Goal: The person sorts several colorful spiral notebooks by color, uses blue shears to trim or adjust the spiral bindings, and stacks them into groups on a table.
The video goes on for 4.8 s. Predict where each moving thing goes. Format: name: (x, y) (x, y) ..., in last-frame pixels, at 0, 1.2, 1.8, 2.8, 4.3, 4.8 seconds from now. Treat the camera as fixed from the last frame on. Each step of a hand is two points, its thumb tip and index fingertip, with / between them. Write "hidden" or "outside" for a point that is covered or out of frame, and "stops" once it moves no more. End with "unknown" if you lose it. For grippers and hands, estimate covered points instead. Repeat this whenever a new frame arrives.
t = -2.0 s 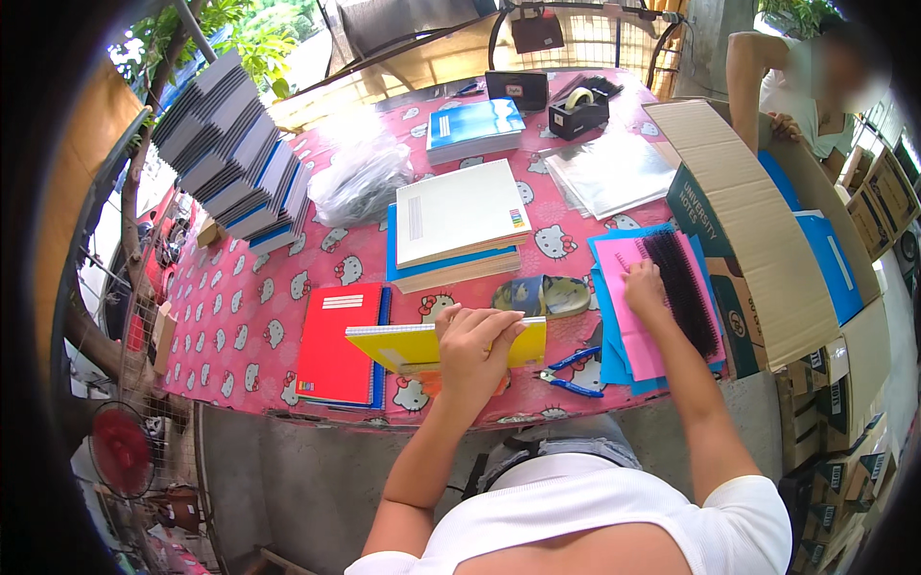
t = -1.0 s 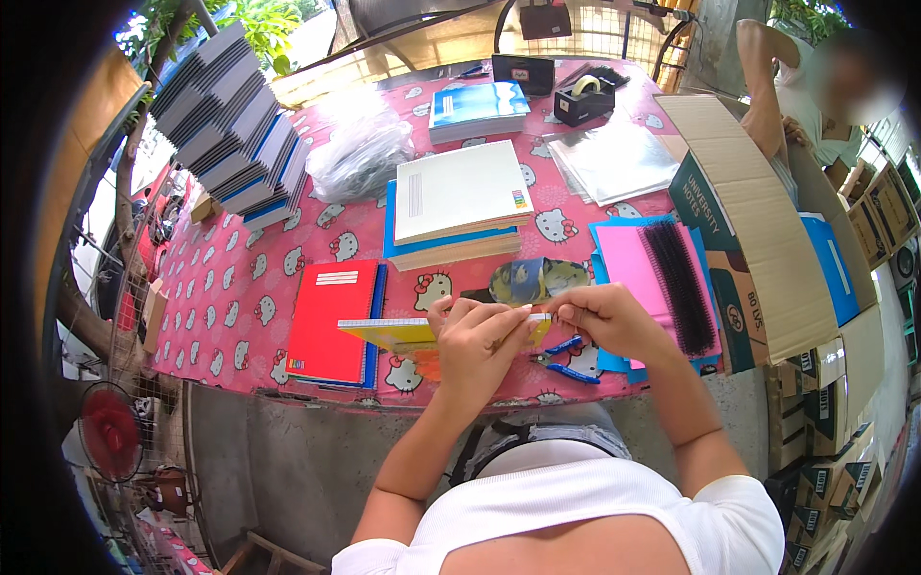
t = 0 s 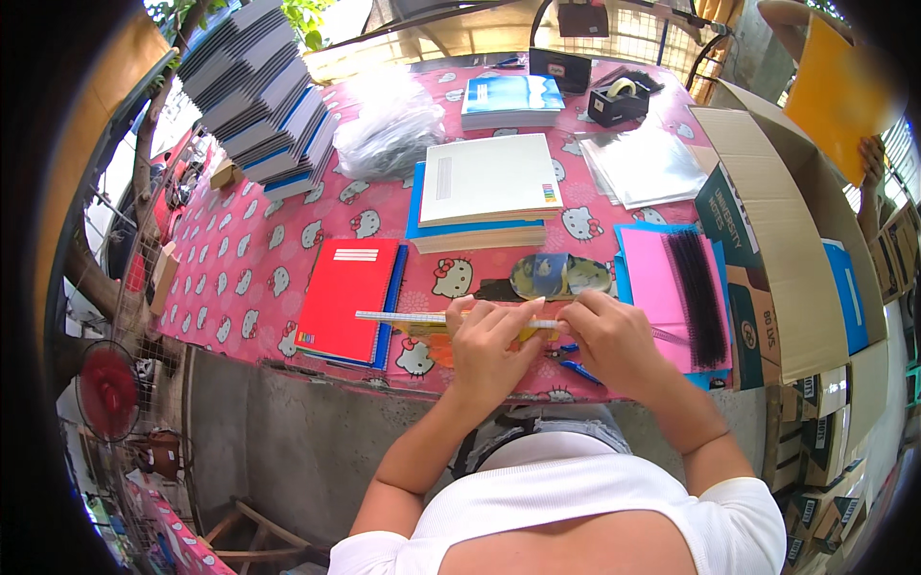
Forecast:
yellow notebook: (443, 325) (467, 338) (449, 333) (422, 330) (465, 319) (337, 300)
blue and camouflage slipper: (561, 276) (591, 249) (504, 239) (429, 258) hidden (534, 271)
blue-handled cutters: (576, 364) (576, 364) (576, 364) (576, 364) (535, 332) (560, 365)
black spiral coil: (648, 329) (586, 323) (541, 306) (461, 302) (512, 262) (381, 302)
left hand: (540, 332)/(535, 311) (490, 321)/(463, 303) (452, 304)/(416, 289) (395, 303)/(372, 280) (492, 280)/(477, 277) (284, 328)/(282, 337)
right hand: (559, 332)/(565, 312) (575, 289)/(552, 255) (517, 273)/(495, 244) (466, 286)/(449, 260) (553, 319)/(520, 321) (565, 246)/(572, 235)

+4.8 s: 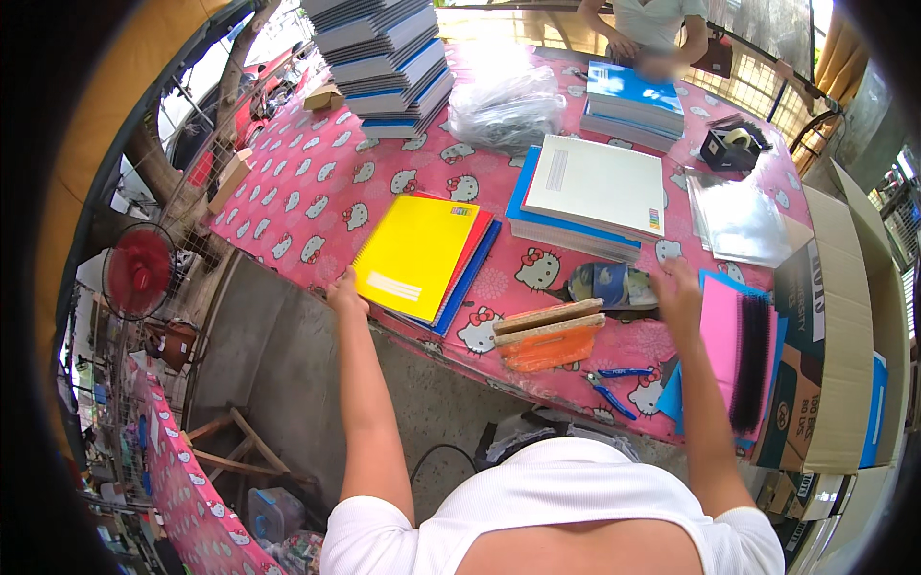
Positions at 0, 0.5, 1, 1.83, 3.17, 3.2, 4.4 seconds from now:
white notebook: (599, 184) (622, 184) (565, 269) (522, 310) (524, 313) (522, 313) (583, 341)
blue and camouflage slipper: (614, 287) (614, 287) (614, 287) (614, 287) (614, 287) (614, 287) (643, 297)
black spiral coil: (455, 269) (374, 240) (374, 240) hidden hidden hidden hidden
black spiral coil: hidden hidden hidden hidden (711, 373) (716, 376) (652, 361)
left hand: (349, 264)/(343, 272) (560, 348)/(560, 291) (485, 281)/(466, 241) (619, 335)/(619, 321) (618, 349)/(621, 333) (616, 351)/(621, 334) (601, 356)/(588, 329)
right hand: (654, 275)/(662, 266) (671, 202)/(689, 201) (618, 320)/(616, 289) (716, 320)/(713, 300) (639, 349)/(644, 336) (636, 350)/(640, 336) (656, 331)/(655, 302)

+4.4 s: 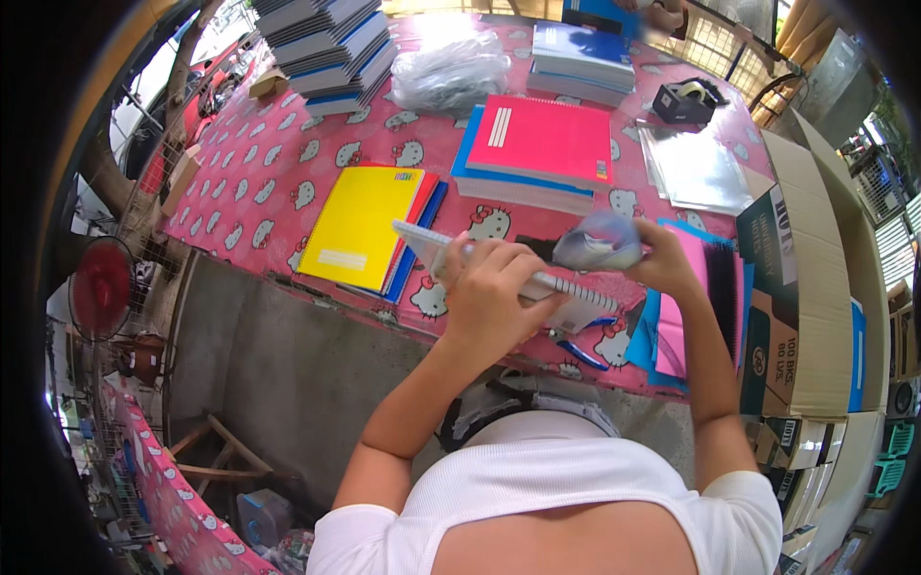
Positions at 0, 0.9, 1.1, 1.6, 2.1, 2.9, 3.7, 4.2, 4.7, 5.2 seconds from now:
white notebook: (535, 290) (539, 277) (530, 275) (512, 280) (491, 273) (493, 266) (595, 241) (588, 237) (429, 199) (362, 240)
blue and camouflage slipper: (597, 244) (569, 196) (538, 202) (534, 186) (468, 200) (575, 243) stops
blue-handled cutters: (581, 342) (581, 342) (581, 342) (581, 342) (581, 342) (581, 342) (574, 288) (578, 288) (603, 330) (611, 336)
black spiral coil: (612, 305) (616, 259) (600, 255) (560, 250) (541, 246) (517, 236) (589, 219) (588, 224) (424, 176) (408, 250)
left hand: (556, 304)/(539, 277) (505, 259)/(470, 235) (489, 256)/(458, 232) (458, 257)/(428, 231) (421, 246)/(408, 221) (404, 221)/(405, 209) (540, 240)/(532, 233) (532, 246)/(526, 238) (212, 210)/(217, 214) (407, 192)/(386, 172)
right hand: (614, 277)/(610, 248) (574, 242)/(550, 203) (552, 240)/(531, 200) (521, 233)/(502, 200) (487, 238)/(459, 209) (592, 308)/(601, 290) (570, 308)/(569, 282) (561, 318)/(570, 274) (595, 345)/(607, 318) (588, 164)/(602, 177)

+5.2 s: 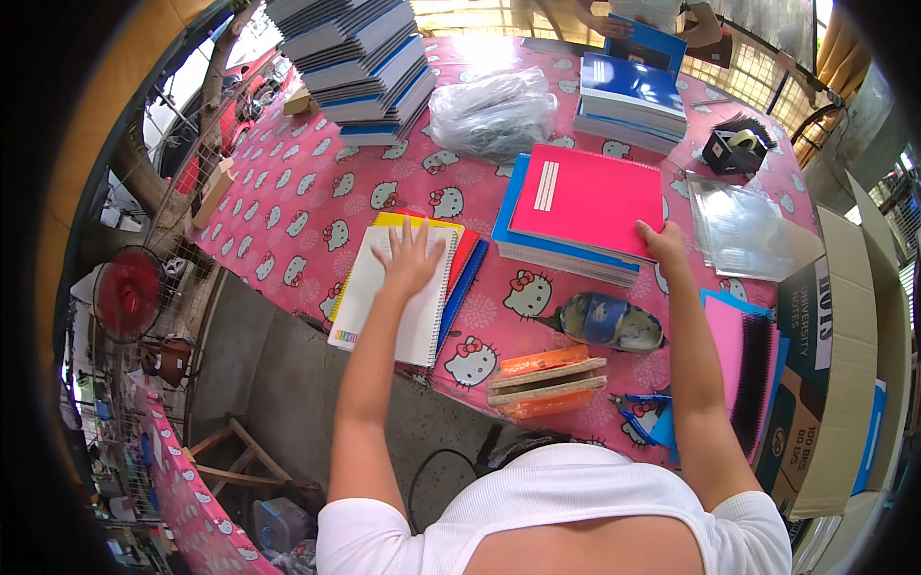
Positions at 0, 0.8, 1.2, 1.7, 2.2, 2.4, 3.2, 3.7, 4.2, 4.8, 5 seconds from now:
pink notebook: (589, 200) (569, 341) (552, 366) (520, 358) (539, 384) (544, 387) (552, 393) (540, 386) stops
blue and camouflage slipper: (609, 321) (609, 321) (609, 321) (609, 321) (609, 321) (609, 321) (609, 321) (609, 321) (609, 321) (605, 301) (736, 345)
black spiral coil: hidden hidden hidden hidden hidden hidden (702, 416) (677, 410) (668, 405) (679, 425) (685, 419)
left hand: (444, 247)/(422, 222) (480, 360)/(454, 339) (511, 376)/(439, 345) (617, 393)/(617, 335) (630, 378)/(636, 363) (631, 383)/(636, 373) (640, 404)/(633, 391) (623, 398)/(623, 385) (622, 405)/(620, 391) (621, 405)/(613, 392) (621, 406)/(608, 391)
right hand: (633, 223)/(646, 236) (622, 352)/(619, 323) (610, 379)/(620, 343) (635, 384)/(631, 366) (744, 334)/(752, 333) (750, 335)/(755, 331) (666, 403)/(662, 390) (654, 408)/(665, 391) (650, 402)/(654, 384) (618, 343)/(634, 312) (669, 370)/(663, 326)

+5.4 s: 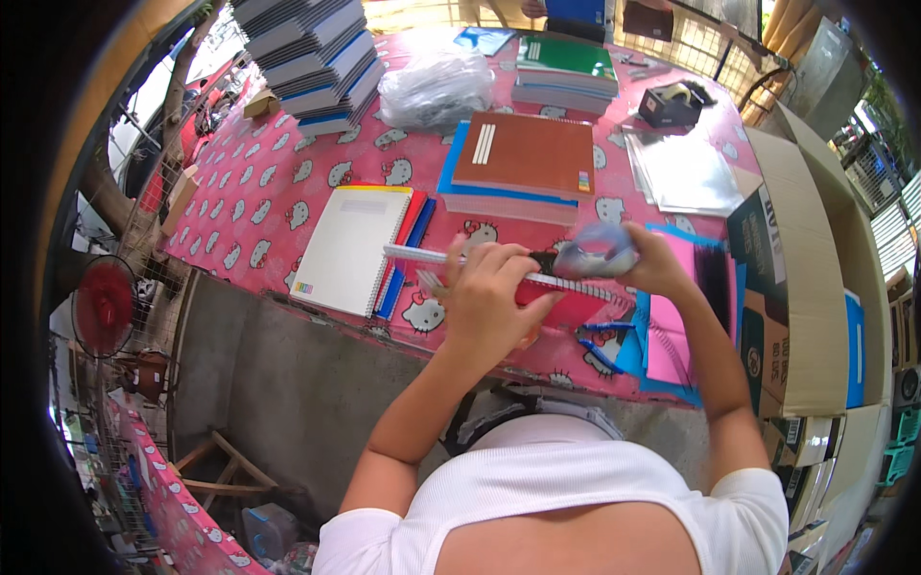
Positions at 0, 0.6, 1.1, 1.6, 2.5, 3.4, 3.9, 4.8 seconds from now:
pink notebook: (544, 295) (524, 293) (526, 289) (521, 285) (515, 274) (590, 252) (568, 253) (341, 243)
blue and camouflage slipper: (596, 253) (551, 249) (531, 239) (518, 215) (510, 224) hidden hidden (511, 241)
blue-handled cutters: (604, 342) (604, 342) (604, 342) (604, 342) (604, 342) (600, 300) (553, 297) (583, 332)
black spiral coil: (630, 306) (606, 299) (597, 286) (560, 275) (520, 254) (600, 230) (582, 228) (367, 241)
left hand: (552, 297)/(533, 273) (506, 286)/(475, 259) (482, 281)/(459, 256) (458, 268)/(431, 241) (412, 251)/(406, 231) (556, 243)/(551, 231) (507, 232)/(498, 231) (347, 496)/(487, 489)
right hand: (609, 283)/(602, 252) (569, 279)/(548, 237) (551, 267)/(530, 223) (527, 258)/(510, 219) (533, 240)/(526, 202) (589, 320)/(608, 269) (574, 313)/(555, 294) (573, 174)/(582, 186)

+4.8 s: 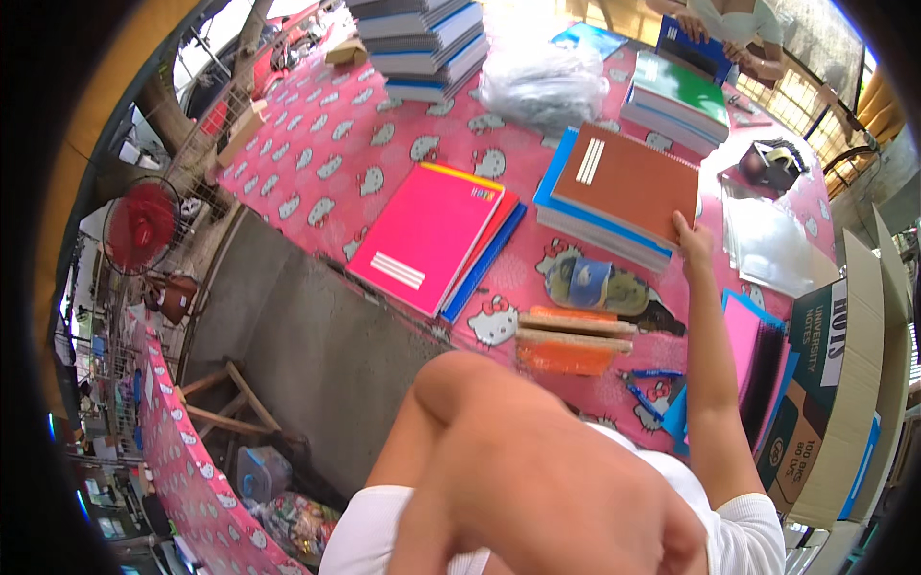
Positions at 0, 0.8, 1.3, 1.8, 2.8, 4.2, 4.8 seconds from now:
brown notebook: (629, 183) (660, 190) (625, 282) (585, 305) (600, 317) (588, 305) (577, 321)
black spiral coil: hidden hidden hidden hidden hidden (708, 360) (689, 365)
left hand: outside outside (542, 284)/(519, 232) (536, 315)/(487, 263) (671, 351)/(675, 339) (657, 346)/(653, 329) (651, 362)/(651, 348)
right hand: (672, 215)/(675, 227) (703, 222)/(714, 224) (662, 323)/(695, 280) (619, 349)/(642, 316) (762, 335)/(766, 331) (694, 357)/(701, 342) (690, 334)/(693, 322)

